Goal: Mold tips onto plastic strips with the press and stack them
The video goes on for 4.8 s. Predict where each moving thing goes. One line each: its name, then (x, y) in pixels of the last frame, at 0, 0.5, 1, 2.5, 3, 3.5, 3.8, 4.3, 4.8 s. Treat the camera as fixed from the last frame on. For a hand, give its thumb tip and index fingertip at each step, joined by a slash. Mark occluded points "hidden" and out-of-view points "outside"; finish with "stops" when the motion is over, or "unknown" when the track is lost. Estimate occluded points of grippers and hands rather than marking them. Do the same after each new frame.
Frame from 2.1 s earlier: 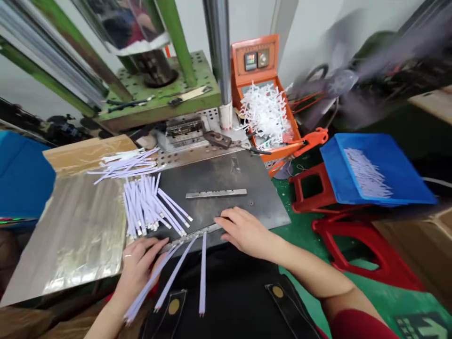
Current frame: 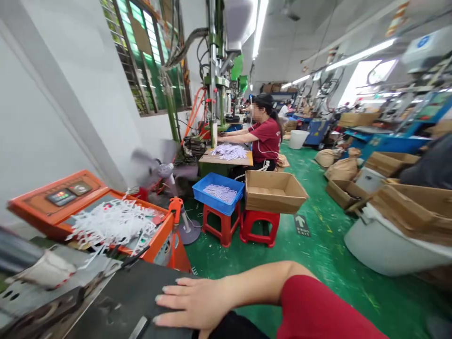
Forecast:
slotted metal jig bar: (138, 329) (138, 329) (138, 329) hidden hidden outside outside outside outside
right hand: outside/(155, 326) (179, 323)/(163, 322) outside unknown

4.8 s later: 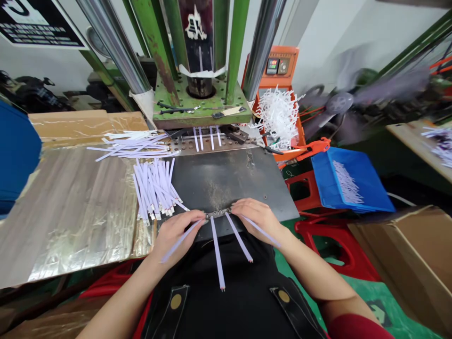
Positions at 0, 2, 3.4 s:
set of lavender plastic strips: (206, 138) (205, 138) (190, 149)
set of lavender plastic strips: (222, 243) hidden (218, 232)
right hand: (238, 213)/(230, 215) (222, 115)/(216, 107) (369, 113)/(358, 112)

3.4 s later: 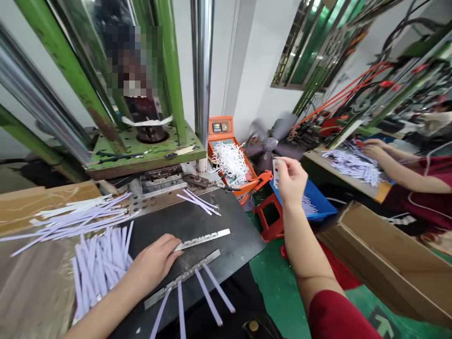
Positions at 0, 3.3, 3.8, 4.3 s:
slotted metal jig bar: (203, 239) hidden hidden (195, 248)
left hand: (178, 249)/(181, 247) outside outside (173, 320)/(166, 319)

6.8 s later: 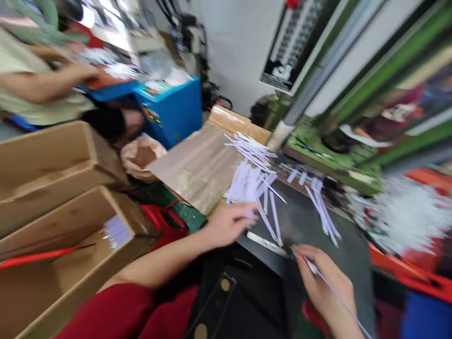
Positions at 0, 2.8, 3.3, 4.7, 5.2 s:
slotted metal jig bar: (267, 244) hidden (285, 252) (278, 245) (278, 245)
set of lavender plastic strips: (304, 178) (304, 178) (304, 178) (302, 160) (327, 198)
set of lavender plastic strips: (328, 287) hidden (303, 273) (298, 279) (298, 279)

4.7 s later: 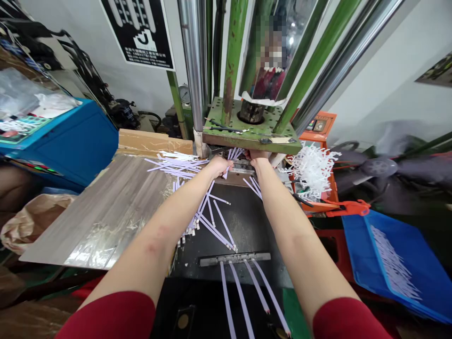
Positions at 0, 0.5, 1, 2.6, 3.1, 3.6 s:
set of lavender plastic strips: (232, 158) (256, 191) (261, 194) hidden (249, 197) (249, 197)
white plastic runner scrap: hidden (283, 187) (391, 142) hidden hidden hidden
left hand: (235, 162)/(232, 165) (245, 193)/(239, 199) (252, 194)/(247, 201) (179, 267)/(185, 244) unknown

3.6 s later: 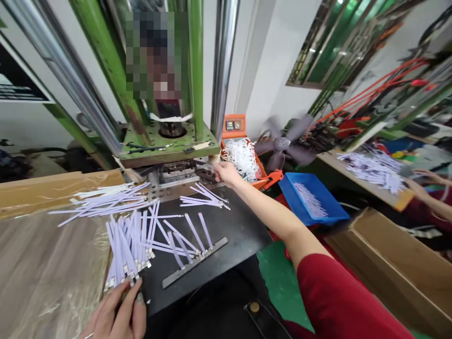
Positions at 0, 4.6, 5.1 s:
slotted metal jig bar: (179, 182) (205, 267) (196, 278)
left hand: (136, 297)/(137, 279) (185, 275)/(187, 268) (186, 283)/(188, 264)
right hand: (210, 163)/(211, 169) (222, 241)/(223, 249) (109, 315)/(112, 320)

